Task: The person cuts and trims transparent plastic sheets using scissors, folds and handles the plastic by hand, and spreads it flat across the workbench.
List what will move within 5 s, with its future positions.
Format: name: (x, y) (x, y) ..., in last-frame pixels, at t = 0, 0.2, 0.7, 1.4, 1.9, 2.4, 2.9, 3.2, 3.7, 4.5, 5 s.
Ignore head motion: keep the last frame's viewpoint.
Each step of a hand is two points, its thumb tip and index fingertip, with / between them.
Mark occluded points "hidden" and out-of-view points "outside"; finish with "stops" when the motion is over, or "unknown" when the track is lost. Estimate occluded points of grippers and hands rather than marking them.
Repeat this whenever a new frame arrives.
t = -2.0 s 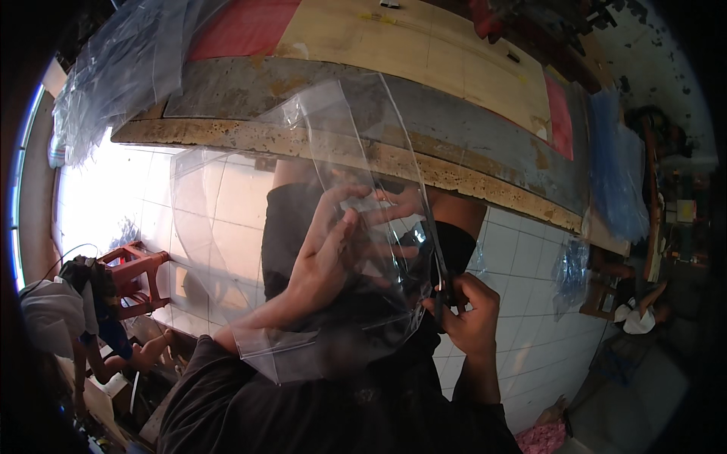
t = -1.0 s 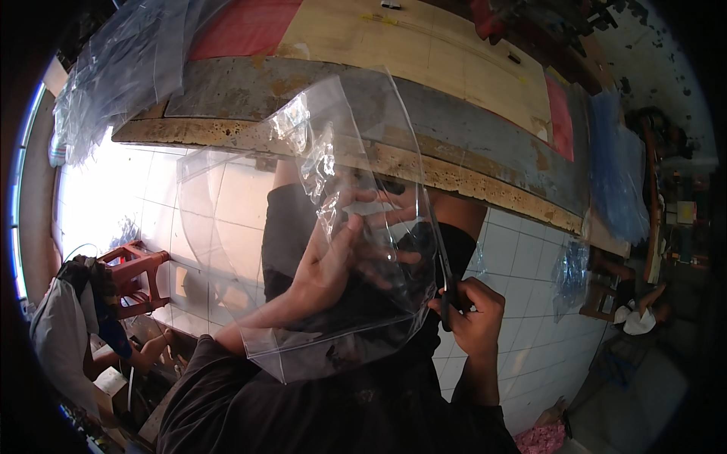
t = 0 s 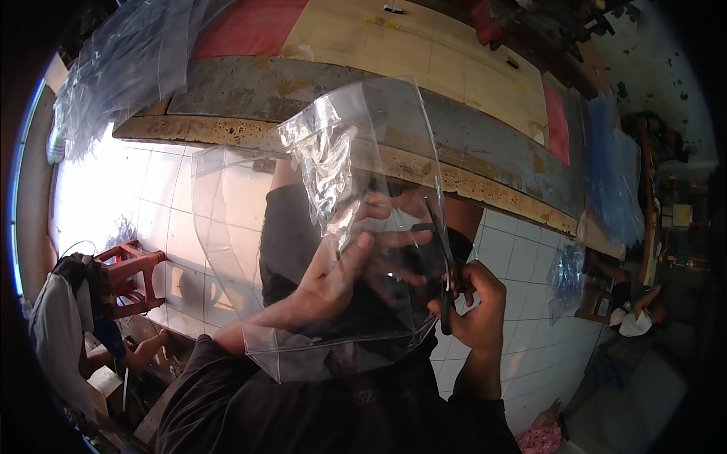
black-handled scissors: (448, 261) (448, 264) (447, 262) (455, 263) (451, 266) (451, 264) (452, 263) (452, 262) (464, 261) (458, 245) (460, 239)
left hand: (365, 230)/(378, 210) (358, 228)/(378, 208) (359, 224)/(377, 201) (361, 224)/(376, 199) (360, 225)/(377, 200) (359, 223)/(378, 201) (359, 225)/(370, 199) (359, 224)/(371, 198) (364, 225)/(379, 199) (381, 250)/(392, 214) (383, 259)/(401, 222)
right hand: (424, 302)/(450, 283) (423, 306)/(449, 282) (425, 304)/(449, 285) (428, 313)/(449, 287) (425, 311)/(451, 288) (427, 303)/(452, 291) (429, 301)/(453, 287) (431, 299)/(452, 287) (438, 313)/(453, 286) (423, 289)/(457, 268) (422, 281)/(454, 267)

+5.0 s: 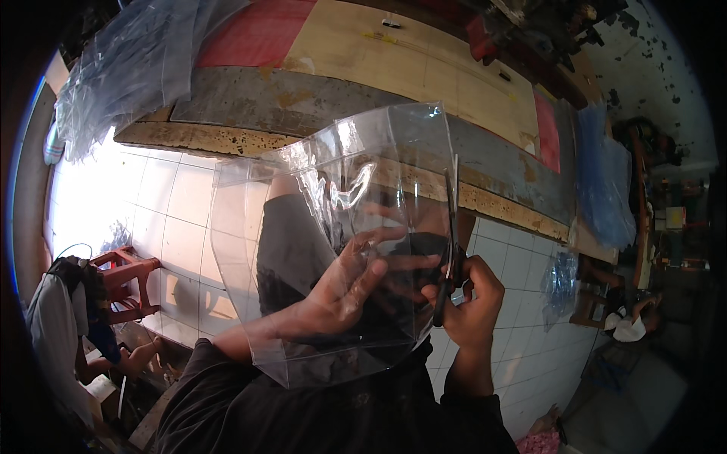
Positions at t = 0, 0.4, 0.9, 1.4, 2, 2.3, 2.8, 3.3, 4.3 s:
clear plastic pouch: (337, 249) (336, 249) (338, 249) (343, 250) (344, 251) (344, 253) (346, 252) (347, 252) (346, 263)
black-handled scissors: (453, 246) (453, 244) (473, 249) (459, 248) (463, 244) (463, 246) (466, 243) (466, 243) (479, 235)
left hand: (380, 265)/(397, 231) (378, 265)/(397, 230) (380, 267)/(399, 229) (386, 272)/(405, 229) (386, 276)/(401, 230) (385, 278)/(405, 234) (388, 283)/(409, 244) (388, 281)/(408, 243) (392, 296)/(413, 263)
right hand: (417, 287)/(448, 274) (421, 284)/(448, 278) (436, 292)/(457, 280) (423, 287)/(456, 270) (432, 280)/(458, 273) (428, 287)/(459, 273) (436, 283)/(459, 275) (442, 278)/(457, 276) (438, 276)/(462, 266)

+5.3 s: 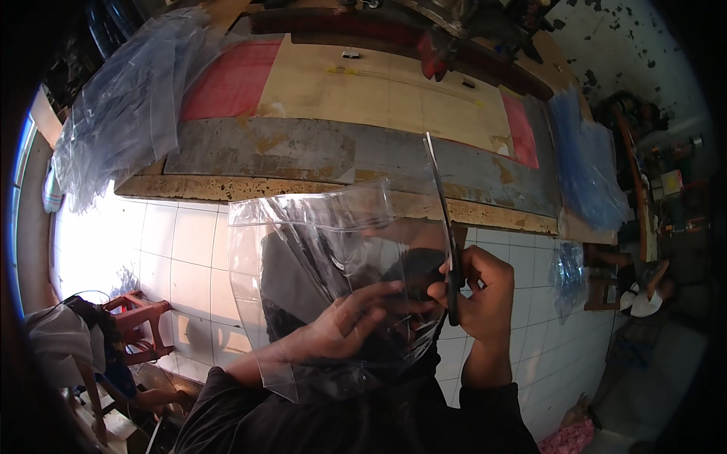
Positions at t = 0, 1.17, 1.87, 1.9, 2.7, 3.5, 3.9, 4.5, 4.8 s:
clear plastic pouch: (335, 289) (324, 266) (321, 269) (323, 268) (331, 262) (364, 235) (372, 242) (378, 236) (374, 233)
black-handled scissors: (450, 238) (493, 236) (535, 191) (535, 192) (534, 182) stops
left hand: (381, 317)/(399, 282) (356, 284)/(368, 243) (354, 258)/(351, 217) (355, 256)/(351, 217) (365, 254)/(369, 219) (283, 261)/(278, 229) (297, 254)/(287, 217) (307, 245)/(292, 201) (306, 241)/(275, 192)
right hand: (422, 289)/(449, 271) (465, 269)/(467, 259) (540, 206)/(548, 209) (541, 204)/(549, 208) (435, 307)/(394, 281) (429, 293)/(424, 254) (456, 268)/(448, 236) (465, 216)/(476, 199) (465, 203)/(490, 171)

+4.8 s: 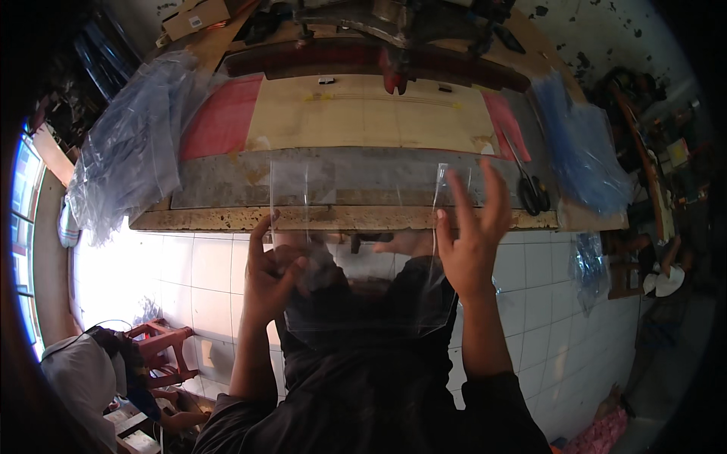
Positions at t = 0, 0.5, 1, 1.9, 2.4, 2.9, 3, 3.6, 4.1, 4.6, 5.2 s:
clear plastic pouch: (361, 247) (353, 237) (352, 230) (345, 240) (161, 318) (319, 247) (310, 245) (301, 245) stops
left hand: (301, 260)/(271, 218) (291, 252)/(270, 211) (289, 250)/(281, 215) (294, 276)/(292, 276) (141, 387)/(124, 377) (371, 252)/(370, 220) (358, 248)/(352, 206) (345, 255)/(351, 207) (389, 251)/(350, 237) (368, 253)/(348, 229) (349, 253)/(362, 202)
right hand: (450, 208)/(467, 172) (409, 227)/(433, 176) (412, 225)/(435, 175) (426, 207)/(444, 168) (336, 396)/(291, 308) (404, 299)/(389, 283) (412, 282)/(412, 270) (417, 274)/(413, 258) (383, 288)/(380, 283) (393, 277)/(384, 285) (389, 264)/(381, 264)

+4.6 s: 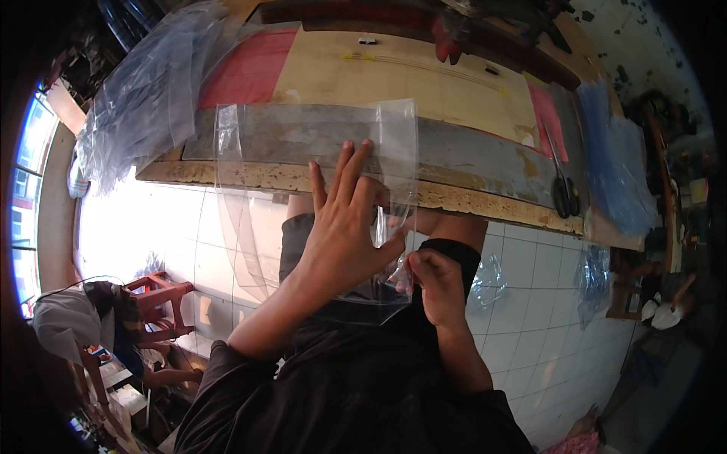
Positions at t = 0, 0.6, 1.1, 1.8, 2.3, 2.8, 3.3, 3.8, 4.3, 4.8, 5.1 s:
clear plastic pouch: (318, 208) (318, 210) (317, 205) (312, 192) (316, 192) (316, 185) (321, 181) (307, 164) (334, 187) (321, 208) (317, 197)
left hand: (393, 228)/(376, 199) (374, 226)/(396, 173) (372, 200)/(410, 165) (419, 181)/(364, 100) (365, 173)/(317, 90) (372, 168)/(376, 122) (419, 178)/(390, 117) (402, 135)/(385, 90) (428, 217)/(436, 162) (413, 222)/(421, 179) (414, 188)/(414, 144)
right hand: (413, 258)/(402, 264) (413, 244)/(404, 242) (425, 253)/(421, 236) (391, 282)/(401, 246) (394, 289)/(402, 251) (375, 290)/(387, 249) (379, 281)/(395, 250) (415, 213)/(389, 230) (399, 209)/(385, 222) (383, 239)/(371, 239) (383, 236)/(372, 242)

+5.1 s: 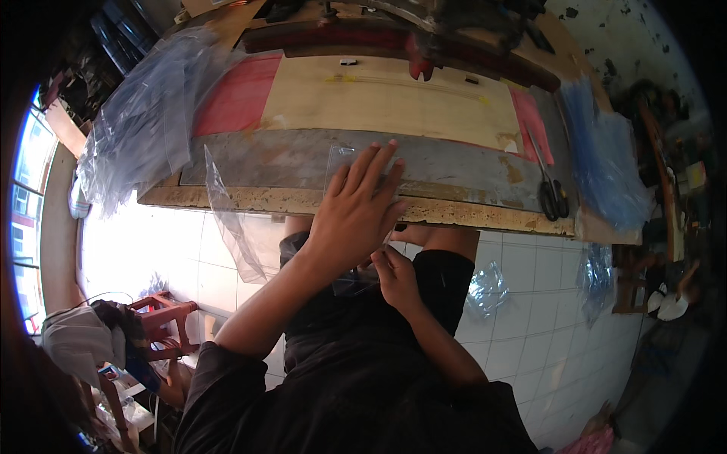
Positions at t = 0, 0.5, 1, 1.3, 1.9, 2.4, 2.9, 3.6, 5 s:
clear plastic pouch: (309, 216) (310, 240) (307, 248) (299, 229) (312, 214) (331, 259) (318, 268) (321, 202) (314, 201)
left hand: (400, 203)/(398, 160) (392, 247)/(405, 207) (377, 240)/(403, 213) (357, 167)/(382, 151) (387, 178)/(396, 168) (371, 244)/(391, 230) (343, 293)/(342, 246) (374, 251)/(382, 205) (359, 297)/(368, 270)
right hand: (376, 250)/(366, 256) (373, 242)/(361, 239) (374, 245)/(362, 259) (386, 245)/(373, 265) (389, 223)/(381, 245) (380, 233)/(374, 254) (346, 329)/(344, 320) (417, 280)/(410, 273) (562, 201)/(568, 194)

